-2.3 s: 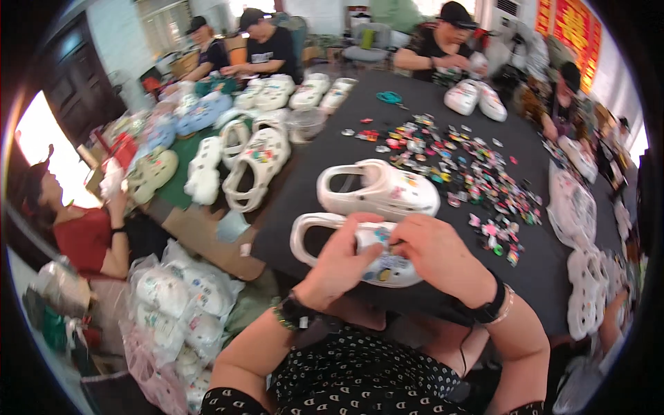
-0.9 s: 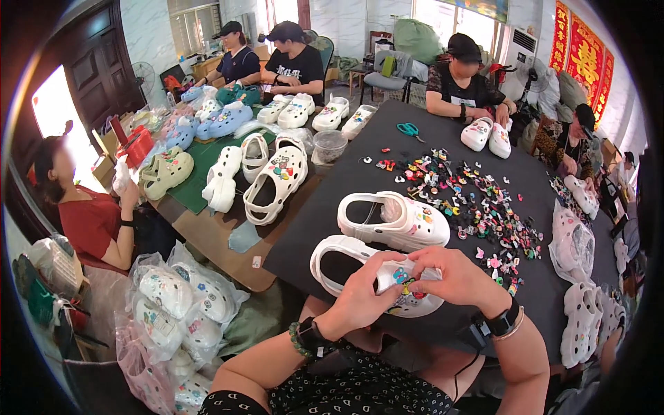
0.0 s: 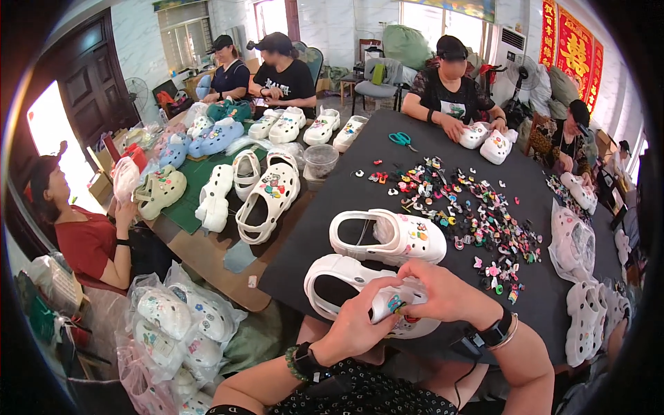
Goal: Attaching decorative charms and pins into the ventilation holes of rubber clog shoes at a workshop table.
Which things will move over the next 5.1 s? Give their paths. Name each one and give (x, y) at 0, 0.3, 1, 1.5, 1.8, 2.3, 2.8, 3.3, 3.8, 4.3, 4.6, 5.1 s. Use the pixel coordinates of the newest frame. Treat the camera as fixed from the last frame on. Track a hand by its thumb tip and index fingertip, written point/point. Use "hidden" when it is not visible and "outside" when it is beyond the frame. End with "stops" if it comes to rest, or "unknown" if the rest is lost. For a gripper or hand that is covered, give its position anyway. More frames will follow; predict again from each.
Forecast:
white clog with blue, yellow and red charms: (373, 297) (369, 296) (368, 303) (361, 302) (361, 299) (371, 293) (326, 265) (334, 248) stops
white clog with pink and orange charms: (391, 238) (391, 238) (391, 238) (391, 238) (391, 238) (391, 238) (391, 238) (389, 236) (393, 235) (422, 247) stops
left hand: (397, 315)/(399, 280) (395, 317)/(402, 284) (388, 323)/(382, 290) (378, 326)/(381, 297) (375, 323)/(379, 298) (368, 312)/(373, 271) (319, 239)/(322, 208) (396, 208)/(372, 223) (399, 226)/(390, 225) (428, 251)/(422, 241) (428, 253)/(424, 242) (429, 246)/(422, 237)
right hand: (404, 314)/(400, 280) (402, 316)/(403, 285) (399, 320)/(395, 293) (388, 325)/(388, 300) (385, 322)/(386, 293) (385, 324)/(394, 295) (407, 348)/(414, 323) (419, 341)/(429, 321) (417, 341)/(427, 319) (501, 291)/(500, 287) (508, 265)/(507, 263) (508, 279)/(512, 274)

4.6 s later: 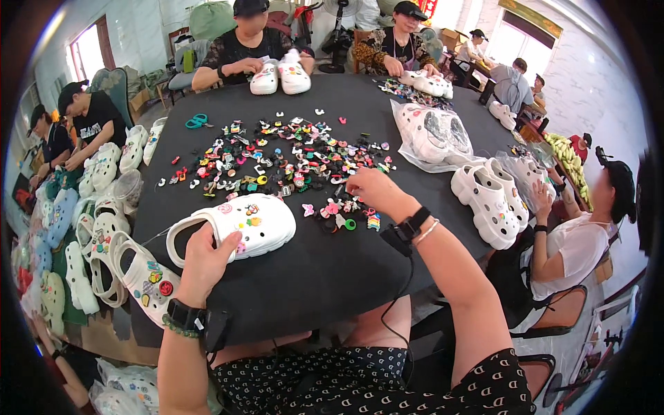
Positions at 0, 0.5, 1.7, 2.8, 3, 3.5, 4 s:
small decorative shoe charm: hidden (364, 193) (251, 238) (260, 226) (265, 225) (270, 228) (266, 225)
left hand: (237, 234)/(232, 223) (235, 226)/(230, 218) (243, 237)/(244, 225) (253, 244)/(240, 225) (257, 244)/(242, 228) (260, 244)/(247, 233) (255, 247)/(252, 237)
right hand: (355, 191)/(352, 190) (366, 204)/(368, 196) (261, 241)/(252, 236) (260, 241)/(251, 196) (264, 239)/(256, 193) (268, 244)/(263, 200) (264, 241)/(260, 192)

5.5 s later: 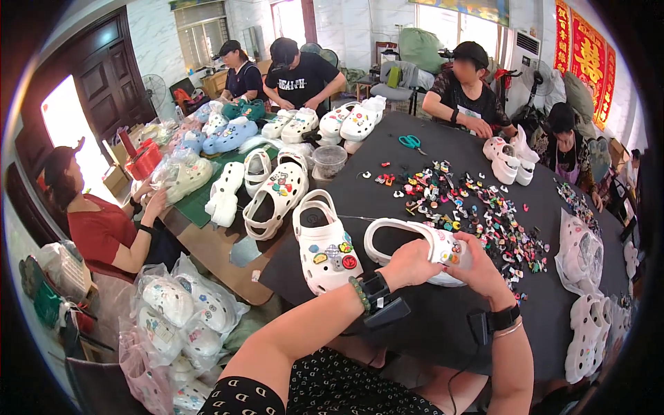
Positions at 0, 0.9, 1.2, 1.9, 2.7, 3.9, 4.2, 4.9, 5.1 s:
white clog with blue, yellow and red charms: (325, 246) (325, 246) (325, 246) (325, 246) (336, 264) (250, 160) (269, 162) stops
white clog with pink and orange charms: (425, 247) (426, 248) (426, 246) (425, 249) (378, 237) (279, 138) (291, 139) stops
left hand: (440, 268)/(435, 257) (439, 273)/(430, 264) (437, 268)/(430, 257) (436, 271)/(430, 259) (368, 234)/(358, 213) (280, 191)/(274, 174) (320, 253)/(317, 230) (318, 252)/(318, 244) (320, 244)/(323, 237)
right hand: (446, 271)/(455, 239) (444, 273)/(457, 241) (444, 270)/(458, 238) (441, 272)/(457, 241) (445, 323)/(455, 303) (444, 329)/(453, 314) (443, 327)/(452, 314) stops

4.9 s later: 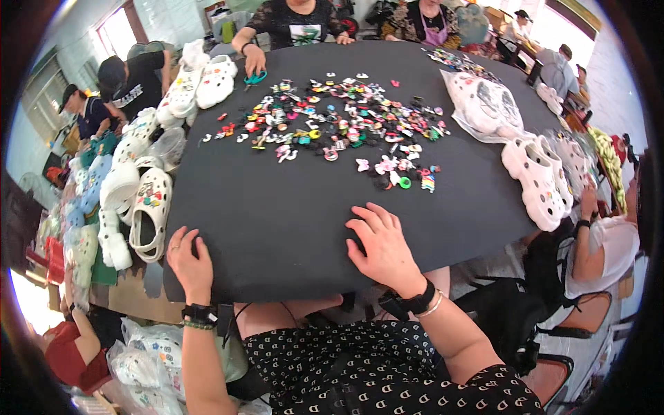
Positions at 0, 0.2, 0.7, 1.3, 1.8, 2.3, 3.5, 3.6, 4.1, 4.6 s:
left hand: (198, 241)/(193, 233) (194, 233)/(193, 224) (193, 229)/(193, 219) (193, 229)/(195, 221) (193, 231)/(195, 222) (193, 233)/(196, 226) (194, 232)/(196, 226) (194, 232)/(195, 227) (207, 232)/(207, 226) (212, 226)/(211, 221)
right hand: (354, 243)/(354, 224) (352, 241)/(353, 224) (353, 239)/(353, 223) (352, 240)/(352, 223) (353, 241)/(353, 224) (429, 130)/(428, 121) (533, 162)/(536, 148) (538, 158)/(546, 147) (540, 154)/(545, 152) unknown

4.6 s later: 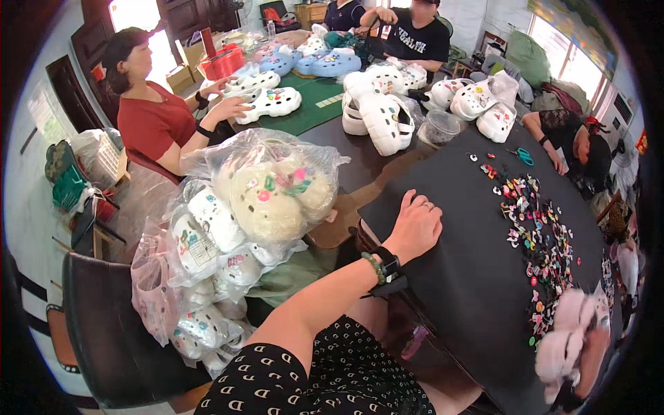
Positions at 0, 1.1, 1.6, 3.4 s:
beige clogs in a clear plastic bag: (278, 192) (278, 192) (278, 192) (507, 340)
left hand: (436, 222)/(438, 218) (276, 178)/(279, 164) (204, 155)/(185, 159) (597, 360)/(625, 294)

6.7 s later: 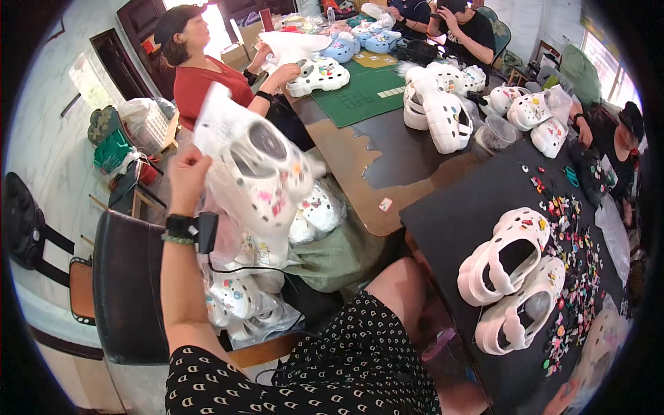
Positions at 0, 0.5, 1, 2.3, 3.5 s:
bunch of bagged white and pink clogs: (257, 176) (368, 199) (501, 401) hidden hidden
left hand: (209, 158)/(201, 166) (210, 149)/(166, 166) outside (467, 175)/(475, 157) (457, 274)/(475, 267)

